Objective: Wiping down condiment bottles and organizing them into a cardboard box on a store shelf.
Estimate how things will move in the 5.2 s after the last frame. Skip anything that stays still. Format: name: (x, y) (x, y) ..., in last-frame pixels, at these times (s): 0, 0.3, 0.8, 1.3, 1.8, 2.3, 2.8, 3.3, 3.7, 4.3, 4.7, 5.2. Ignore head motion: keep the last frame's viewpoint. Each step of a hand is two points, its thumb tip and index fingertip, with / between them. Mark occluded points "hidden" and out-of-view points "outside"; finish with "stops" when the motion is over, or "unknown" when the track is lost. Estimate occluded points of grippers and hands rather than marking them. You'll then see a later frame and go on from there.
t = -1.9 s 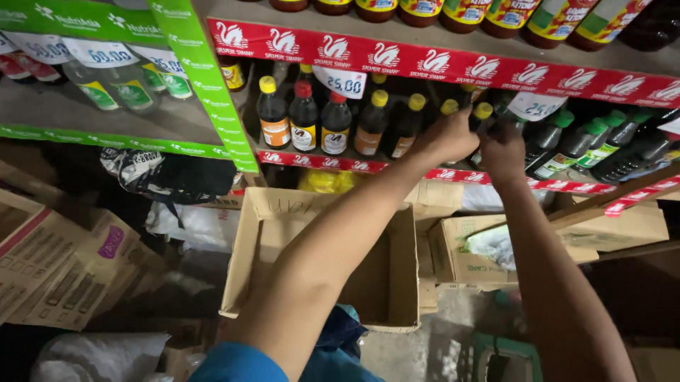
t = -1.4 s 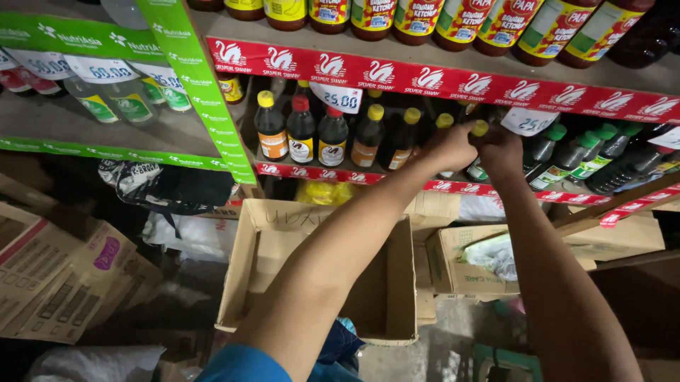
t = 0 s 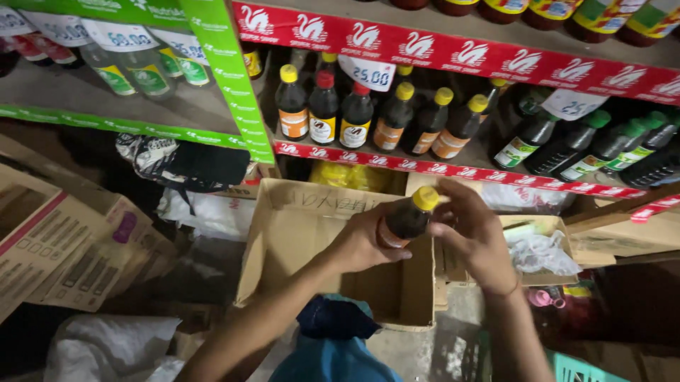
dark blue and orange cloth: (336, 317) (337, 321) (382, 317) (523, 288) (481, 287) (511, 273) (467, 262) (451, 268) (473, 274) (436, 275) (487, 276) (390, 222)
yellow-capped dark sauce bottle: (405, 221) (406, 232) (422, 249) (455, 278) (447, 281) (448, 269) (437, 237) (435, 220) (445, 252) (434, 218) (434, 230) (388, 209)
left hand: (408, 258)/(405, 209) (407, 271)/(406, 227) (422, 283)/(430, 246) (439, 312)/(444, 303) (451, 320)/(465, 301) (438, 310)/(450, 267) (440, 298)/(447, 268) (418, 244)/(428, 218) (430, 251)/(440, 217) (427, 238)/(431, 214) (442, 274)/(438, 219) (396, 245)/(380, 218)
right hand: (429, 225)/(438, 190) (364, 315)/(373, 314) (398, 309)/(398, 293) (521, 292)/(539, 269) (472, 273)/(471, 244) (544, 271)/(523, 236) (448, 271)/(468, 239) (436, 284)/(462, 237) (483, 231)/(460, 215) (425, 273)/(461, 247) (491, 270)/(514, 252) (370, 209)/(409, 175)

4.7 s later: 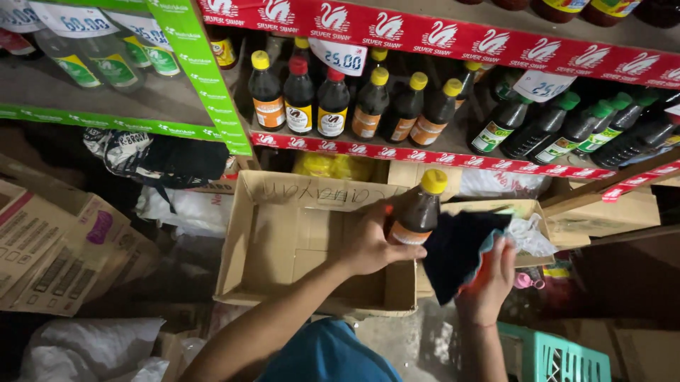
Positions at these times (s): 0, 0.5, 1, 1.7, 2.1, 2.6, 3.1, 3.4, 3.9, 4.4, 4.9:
dark blue and orange cloth: (465, 250) (370, 199) (372, 199) (407, 205) (394, 224) (343, 256) (285, 255) (288, 248) (290, 236) (331, 256) (399, 254)
yellow-capped dark sauce bottle: (415, 212) (371, 196) (367, 217) (390, 229) (391, 212) (340, 250) (279, 253) (280, 241) (275, 229) (271, 218) (266, 207)
left hand: (425, 255)/(419, 202) (381, 232)/(364, 206) (369, 250)/(376, 234) (369, 257)/(385, 222) (383, 250)/(374, 212) (333, 267)/(326, 230) (281, 258)/(279, 239) (280, 243)/(277, 230) (272, 210)/(273, 201) (278, 208)/(276, 184) (335, 229)/(329, 207)
right hand: (473, 250)/(494, 231) (353, 196)/(389, 160) (363, 192)/(360, 180) (405, 189)/(393, 187) (378, 221)/(399, 198) (334, 274)/(335, 239) (278, 273)/(280, 243) (280, 262)/(289, 234) (283, 232)/(288, 211) (323, 259)/(327, 241) (411, 273)/(406, 246)

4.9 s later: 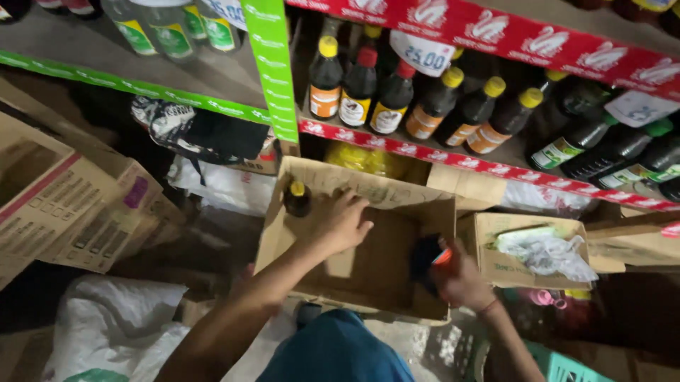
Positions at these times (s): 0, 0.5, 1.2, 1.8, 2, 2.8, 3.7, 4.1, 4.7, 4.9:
dark blue and orange cloth: (431, 261) (427, 322) (427, 316) stops
yellow-capped dark sauce bottle: (501, 124) (501, 124) (501, 124) (533, 136) (488, 170) (294, 216) (288, 216) hidden hidden hidden
yellow-capped dark sauce bottle: (472, 115) (472, 115) (472, 115) (476, 128) (402, 182) (282, 243) (279, 244) (286, 249) stops
yellow-capped dark sauce bottle: (433, 106) (433, 106) (433, 106) (433, 106) (433, 106) (433, 106) (433, 106) (433, 106) (448, 92) (448, 105)
left hand: (369, 226)/(365, 203) (411, 323)/(414, 300) (482, 161)/(485, 126) (475, 140)/(486, 114) (401, 183)/(400, 157) (293, 257)/(301, 241) (297, 242)/(298, 235) (367, 184)/(365, 163) (438, 122)/(427, 112) (427, 134)/(426, 115)
right hand: (439, 281)/(436, 252) (406, 355)/(410, 306) (510, 177)/(530, 150) (526, 142)/(537, 120) (492, 167)/(499, 144) (299, 220)/(295, 208) (301, 221)/(292, 203) (406, 158)/(408, 143) (443, 79)/(455, 57) (451, 94)/(461, 82)

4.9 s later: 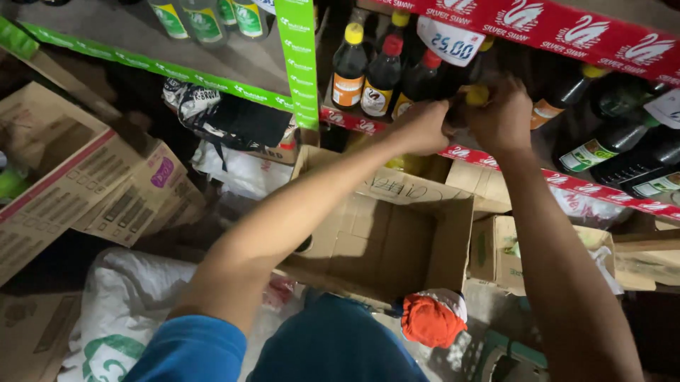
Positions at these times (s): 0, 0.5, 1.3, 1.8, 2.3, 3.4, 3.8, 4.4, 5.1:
yellow-capped dark sauce bottle: (465, 108) (398, 176) (335, 192) stops
red-capped dark sauce bottle: (416, 85) (416, 85) (416, 85) (416, 85) (416, 85) (415, 93) (415, 97) (425, 171) (427, 232)
yellow-capped dark sauce bottle: (473, 62) (473, 62) (473, 62) (473, 62) (473, 62) (453, 89) (460, 90) (465, 168) (413, 265)
left hand: (443, 137)/(443, 118) (389, 193)/(388, 172) (314, 186)/(318, 179) (317, 192)/(320, 183) (380, 150)/(382, 132) (439, 72)/(421, 64) (433, 97)/(422, 74) (436, 176)/(428, 152) (434, 238)/(435, 221)
right hand: (469, 98)/(481, 86) (400, 187)/(407, 160) (343, 196)/(342, 181) (339, 199)/(342, 176) (399, 152)/(410, 139) (460, 55)/(469, 37) (462, 56)/(474, 30) (472, 159)/(490, 151) (408, 271)/(411, 255)

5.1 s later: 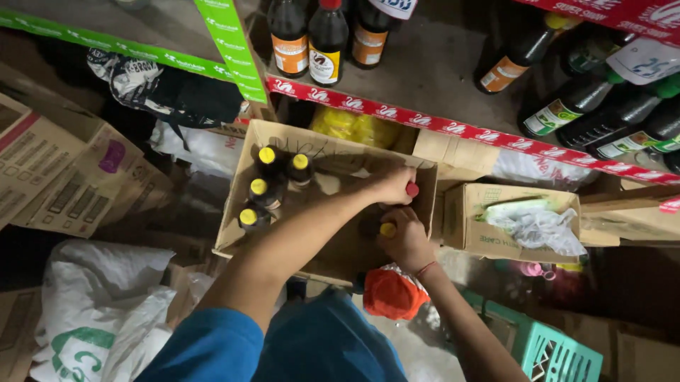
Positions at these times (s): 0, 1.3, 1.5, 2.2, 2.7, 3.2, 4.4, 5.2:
yellow-capped dark sauce bottle: (300, 171) (304, 158) (304, 158) (299, 155) stops
red-capped dark sauce bottle: (402, 195) (392, 182) stops
red-capped dark sauce bottle: (326, 45) (326, 45) (326, 45) (328, 17) (347, 52) (391, 196) (394, 209) (394, 209)
yellow-capped dark sauce bottle: (382, 228) (298, 184) stops
yellow-capped dark sauce bottle: (371, 34) (371, 34) (371, 34) (371, 34) (371, 34) (371, 34) (371, 34) (380, 14)
left hand: (408, 201)/(410, 185) (311, 161)/(321, 154) (313, 162)/(323, 153) (334, 65)/(330, 33) (365, 116)/(352, 103) (388, 225)/(373, 219) (383, 153)/(380, 133) (373, 48)/(368, 10)
right hand: (381, 236)/(384, 219) (303, 177)/(314, 179) (302, 174)/(314, 175) (346, 41)/outside (358, 60)/(363, 31) (401, 207)/(404, 183) (400, 159)/(410, 147) (384, 44)/(391, 21)

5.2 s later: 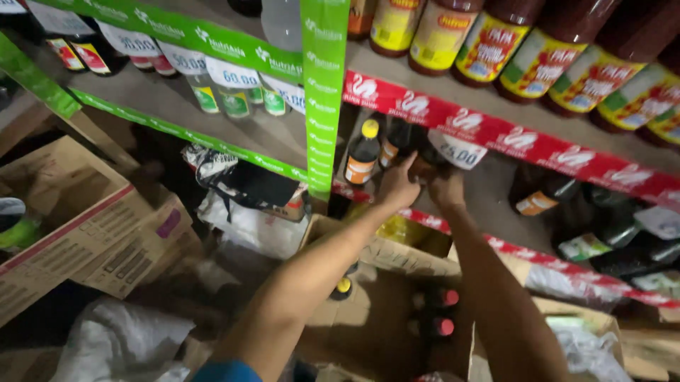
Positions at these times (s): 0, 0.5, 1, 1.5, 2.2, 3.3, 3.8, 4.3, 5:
yellow-capped dark sauce bottle: (427, 161) (425, 267) (337, 331) (324, 321) stops
yellow-capped dark sauce bottle: (362, 154) (362, 154) (362, 154) (362, 154) (362, 154) (402, 266) (373, 272) (370, 277) (373, 272)
left hand: (416, 179)/(414, 150) (407, 245)/(409, 246) (345, 315)/(349, 303) (310, 313)/(309, 295) (358, 226)/(350, 195) (396, 243)/(395, 226) (378, 269)/(382, 248) (375, 278)/(376, 262) (406, 173)/(401, 166)
right hand: (424, 174)/(431, 157) (433, 274)/(427, 250) (354, 338)/(345, 294) (327, 329)/(329, 303) (384, 226)/(394, 210) (407, 241)/(414, 224) (382, 270)/(384, 264) (369, 276)/(372, 261) (394, 130)/(417, 112)

